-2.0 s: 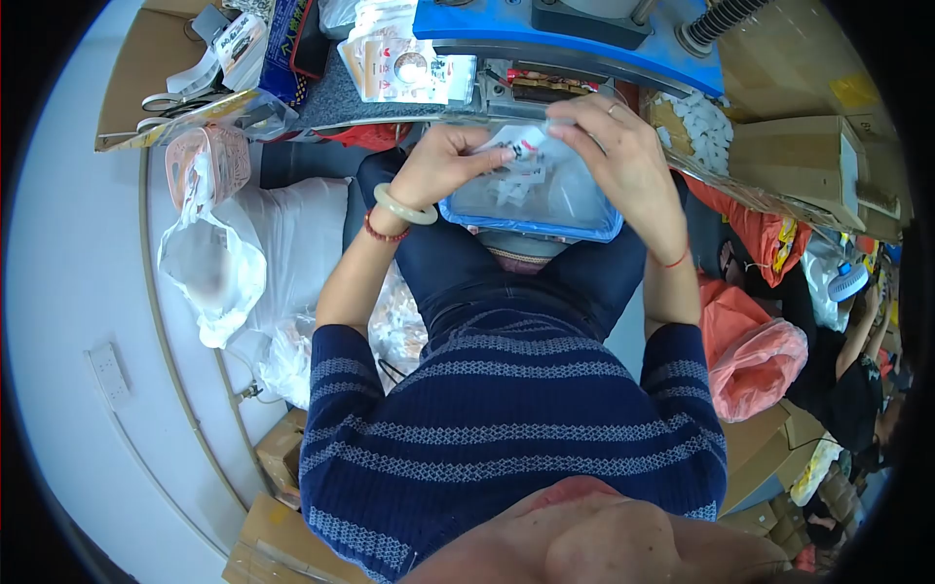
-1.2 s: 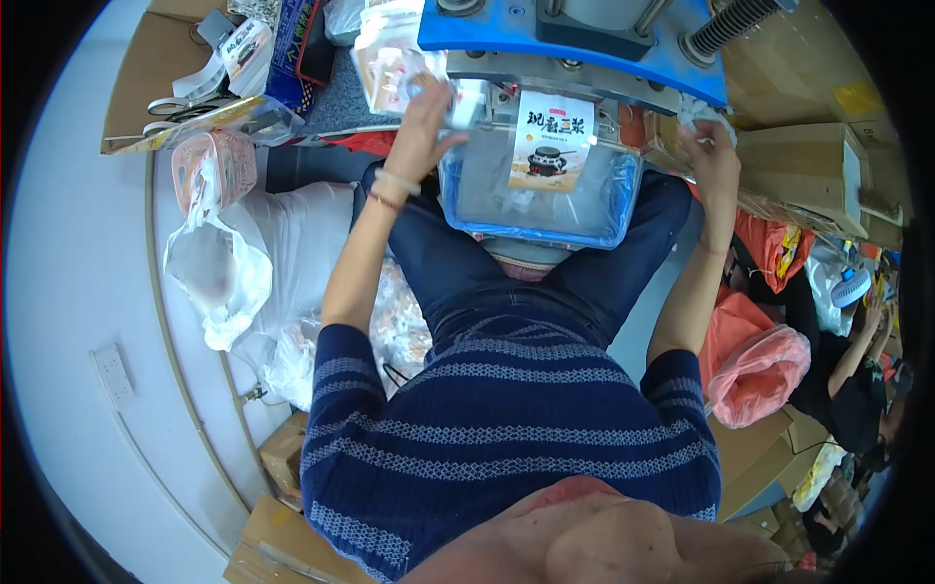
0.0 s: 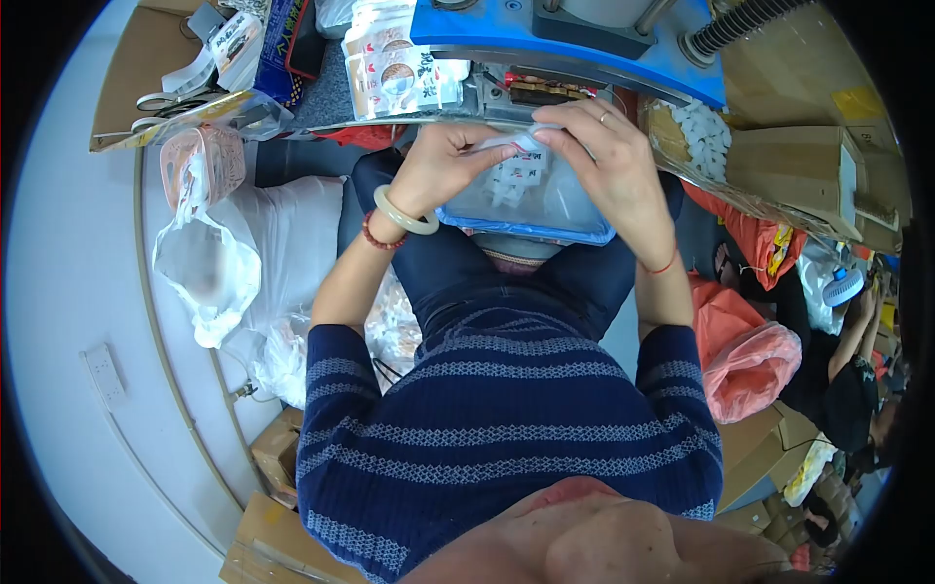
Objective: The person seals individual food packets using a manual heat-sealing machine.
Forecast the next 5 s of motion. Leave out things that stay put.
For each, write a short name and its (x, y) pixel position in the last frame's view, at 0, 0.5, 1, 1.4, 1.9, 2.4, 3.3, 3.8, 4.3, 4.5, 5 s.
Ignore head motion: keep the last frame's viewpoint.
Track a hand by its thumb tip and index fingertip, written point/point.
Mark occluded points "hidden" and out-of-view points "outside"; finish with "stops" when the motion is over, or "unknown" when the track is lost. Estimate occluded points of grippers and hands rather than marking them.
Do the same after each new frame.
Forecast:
printed white pouch: (511, 142) (542, 151) (538, 159) (544, 139) (544, 139) hidden hidden hidden hidden hidden hidden
printed white pouch: hidden hidden hidden hidden (408, 97) (543, 127) (554, 169) (561, 143) (529, 134) stops
printed white pouch: hidden hidden hidden hidden hidden hidden hidden hidden (428, 110) (416, 94) (420, 103)
white plastic spout: (541, 130) (568, 114) (553, 93) hidden hidden hidden hidden hidden hidden hidden hidden
white plastic spout: hidden hidden hidden hidden hidden hidden hidden hidden (688, 126) (634, 138) (541, 176)
left hand: (511, 159)/(511, 149) (544, 152)/(543, 149) (538, 126)/(547, 126) (482, 109)/(461, 96) (414, 123)/(424, 100) (519, 154)/(519, 141) (532, 170)/(535, 168) (539, 117)/(547, 117) (429, 137)/(443, 109) (408, 111)/(419, 93) (419, 119)/(430, 99)
right hand: (552, 136)/(551, 118) (582, 115)/(580, 100) (624, 114)/(628, 104) (663, 119)/(669, 113) (680, 114)/(687, 99) (567, 127)/(571, 110) (568, 145)/(570, 134) (675, 134)/(684, 134) (685, 126)/(693, 126) (640, 141)/(641, 132) (542, 183)/(542, 166)

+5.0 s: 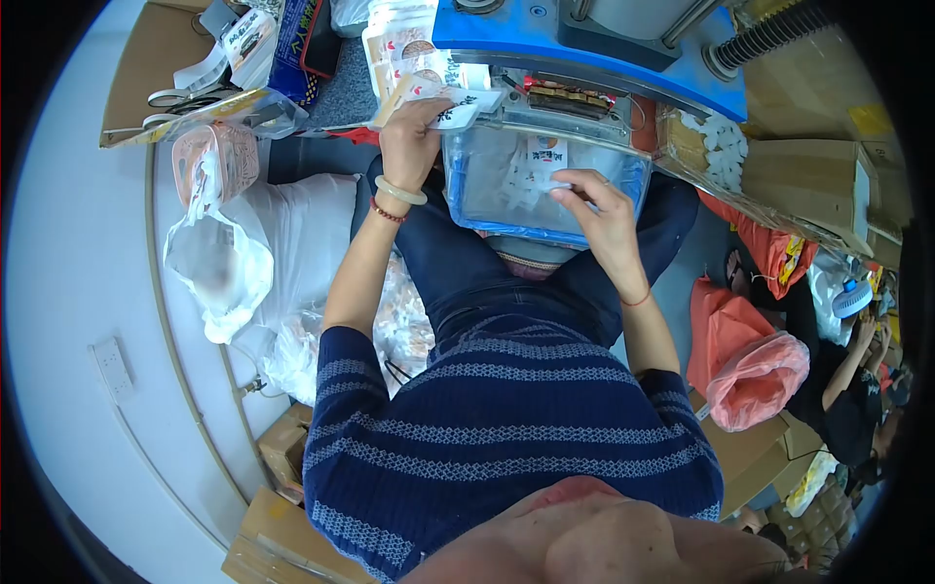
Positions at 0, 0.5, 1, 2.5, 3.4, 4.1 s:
printed white pouch: (438, 105) (532, 186) (564, 152) hidden hidden hidden
printed white pouch: hidden hidden hidden hidden (448, 104) (556, 172)
white plastic spout: (560, 184) (572, 146) hidden hidden hidden hidden
white plastic spout: hidden hidden hidden hidden (595, 179) (575, 100)
left hand: (437, 122)/(448, 102) (534, 183)/(536, 177) (557, 136)/(562, 133) (518, 109)/(518, 102) (440, 129)/(456, 108) (552, 143)/(562, 146)
right hand: (561, 191)/(561, 174) (577, 148)/(576, 129) (693, 121)/(696, 111) (696, 125)/(698, 108) (593, 183)/(596, 165) (634, 129)/(638, 112)

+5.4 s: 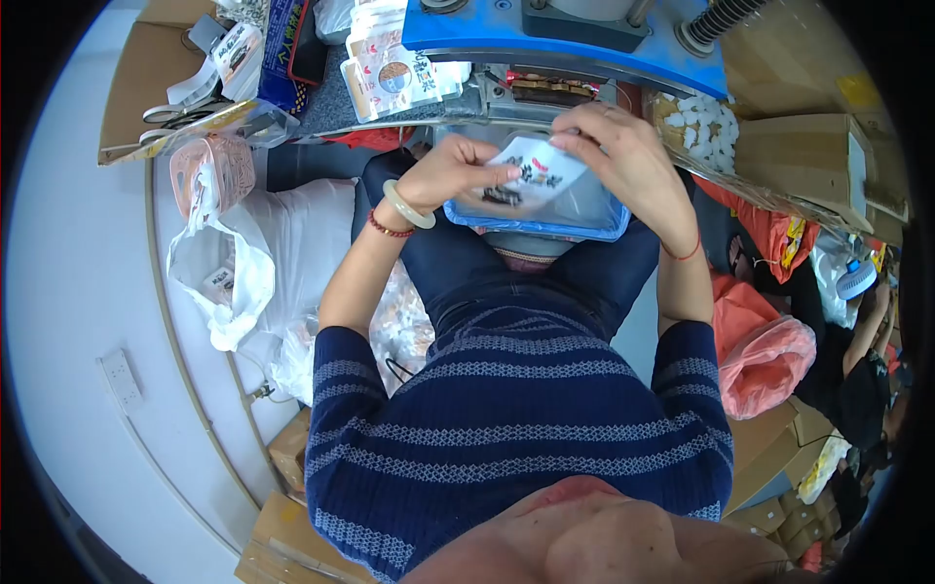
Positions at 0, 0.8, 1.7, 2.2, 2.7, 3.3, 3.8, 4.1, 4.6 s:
printed white pouch: (523, 175) (547, 138) hidden hidden hidden hidden hidden hidden hidden
printed white pouch: hidden (417, 103) (545, 145) (547, 136) (547, 136) hidden hidden hidden hidden
printed white pouch: hidden hidden hidden hidden (437, 87) (504, 133) (547, 143) stops
printed white pouch: hidden hidden hidden hidden hidden hidden hidden (430, 93) (462, 117)
white plastic spout: hidden hidden hidden hidden (629, 134) (538, 117) (554, 80) hidden hidden
left hand: (512, 173)/(518, 172) (421, 125)/(426, 102) (535, 115)/(544, 119) (448, 104)/(437, 69) (430, 110)/(433, 87) (490, 142)/(496, 128) (538, 122)/(546, 123) (494, 112)/(481, 96) (438, 142)/(446, 118)
right hand: (564, 133)/(565, 120) (682, 123)/(684, 109) (662, 106)/(670, 107) (685, 112)/(693, 101) (631, 141)/(635, 126) (552, 127)/(552, 106) (678, 111)/(687, 112) (676, 111)/(683, 103) (610, 153)/(611, 137)

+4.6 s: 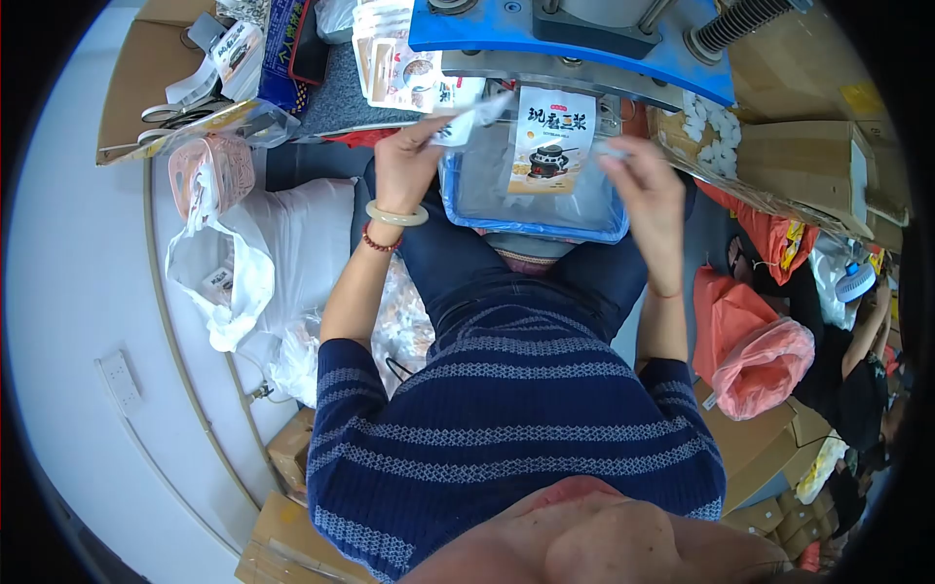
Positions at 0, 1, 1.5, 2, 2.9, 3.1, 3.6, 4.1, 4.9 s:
printed white pouch: (467, 120) (546, 150) (546, 150) (546, 150) hidden hidden hidden hidden hidden
printed white pouch: hidden hidden (432, 104) (433, 85) (537, 196) (549, 146) (552, 139) (552, 139) hidden
printed white pouch: hidden hidden hidden hidden hidden hidden (431, 105) (435, 88) (530, 183)
white plastic spout: hidden hidden (686, 138) (572, 155) (572, 140) (555, 82) (557, 87) (558, 91) hidden
left hand: (442, 144)/(451, 120) (480, 111)/(474, 95) (452, 135)/(446, 101) (437, 115)/(440, 91) (533, 178)/(542, 176) (542, 127)/(550, 133) (440, 128)/(439, 98) (431, 122)/(442, 99) (526, 180)/(529, 176)
right hand: (616, 159)/(617, 142) (675, 117)/(682, 97) (690, 119)/(704, 108) (575, 165)/(577, 144) (586, 137)/(587, 119) (673, 116)/(678, 106) (687, 134)/(687, 124) (681, 126)/(683, 117) (575, 154)/(574, 134)

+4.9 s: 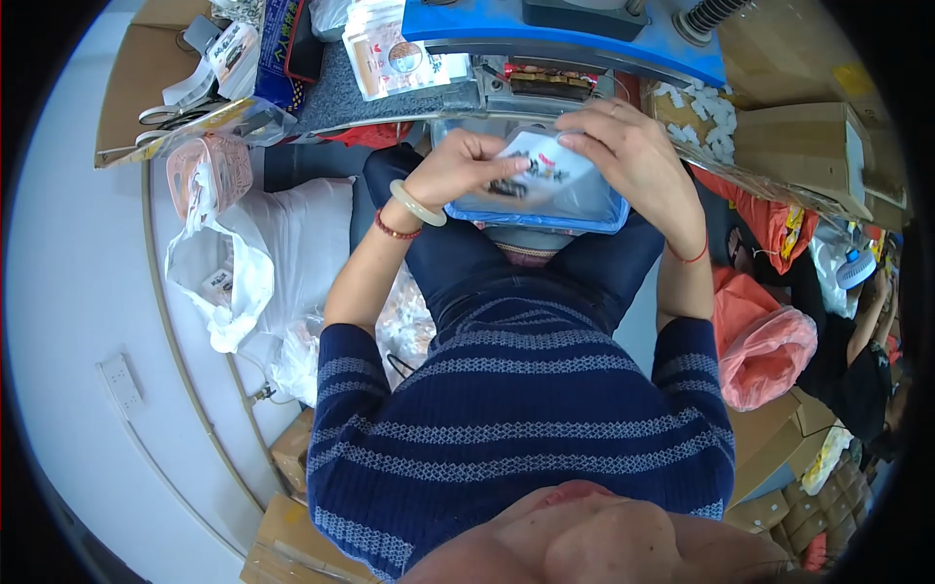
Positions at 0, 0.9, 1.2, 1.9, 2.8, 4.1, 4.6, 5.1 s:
printed white pouch: (526, 171) (547, 130) (547, 130) (547, 130) hidden hidden hidden hidden
printed white pouch: hidden (428, 92) (440, 98) (382, 70) (506, 126) (541, 125) hidden hidden
printed white pouch: hidden hidden hidden hidden hidden (457, 113) (531, 166) (544, 131)
white plastic spout: hidden (678, 109) (570, 145) (546, 156) (531, 111) hidden hidden hidden
white plastic spout: hidden hidden hidden hidden hidden (550, 146) (552, 92) hidden
left hand: (521, 167)/(524, 163) (453, 120)/(442, 83) (427, 116)/(432, 97) (377, 88)/(387, 67) (500, 138)/(501, 125) (440, 133)/(446, 116) (528, 135)/(537, 138) (455, 80)/(440, 60)
right hand: (569, 138)/(567, 118) (674, 111)/(678, 101) (590, 150)/(592, 133) (545, 169)/(545, 152) (551, 122)/(553, 99) (569, 153)/(569, 130) (607, 107)/(611, 95) (689, 99)/(689, 83)

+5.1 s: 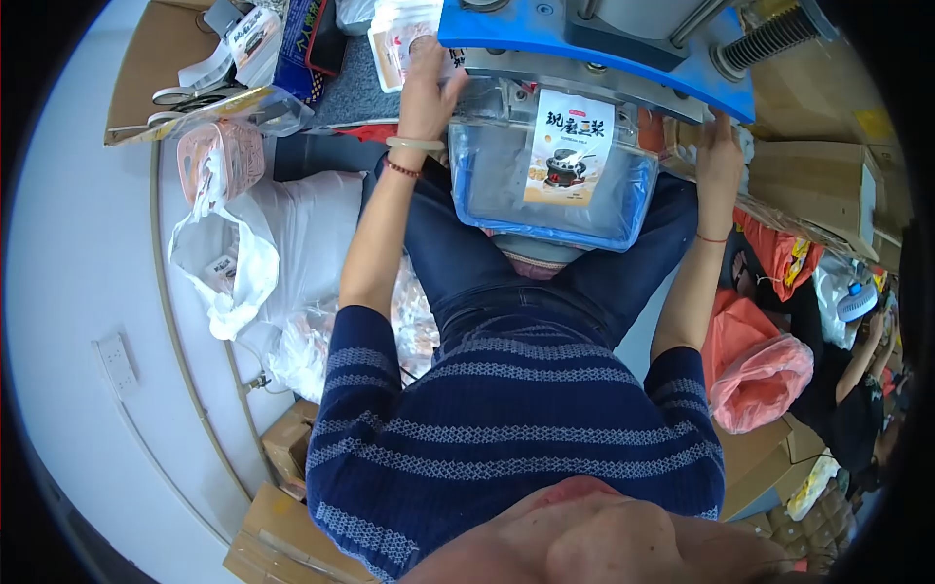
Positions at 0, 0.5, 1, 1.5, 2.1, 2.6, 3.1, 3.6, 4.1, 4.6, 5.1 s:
printed white pouch: hidden (448, 101) (453, 94) (429, 91) (544, 199) (570, 147) (568, 142) hidden hidden hidden hidden
printed white pouch: hidden hidden hidden hidden hidden hidden (471, 123) (544, 194) (573, 138) stops
white plastic spout: hidden (581, 154) (581, 160) (565, 183) (580, 151) hidden hidden hidden hidden hidden hidden
white plastic spout: hidden hidden hidden hidden hidden hidden (593, 164) (585, 140) hidden hidden hidden
white plastic spout: hidden hidden hidden hidden hidden hidden hidden hidden hidden (708, 136) (645, 144)
left hand: (480, 87)/(467, 65) (441, 122)/(452, 103) (451, 128)/(464, 104) (428, 120)/(442, 95) (540, 179)/(547, 183) (541, 117)/(540, 110) (454, 141)/(462, 121) (546, 180)/(552, 180) (497, 93)/(484, 72) (439, 98)/(446, 84) (443, 110)/(452, 86)
right hand: (711, 127)/(713, 111) (594, 160)/(596, 145) (579, 170)/(581, 151) (559, 193)/(561, 174) (587, 153)/(587, 134) (707, 132)/(710, 123) (616, 171)/(619, 152) (595, 134)/(599, 121) (701, 129)/(704, 119) (706, 143)/(712, 126) (641, 152)/(646, 135)

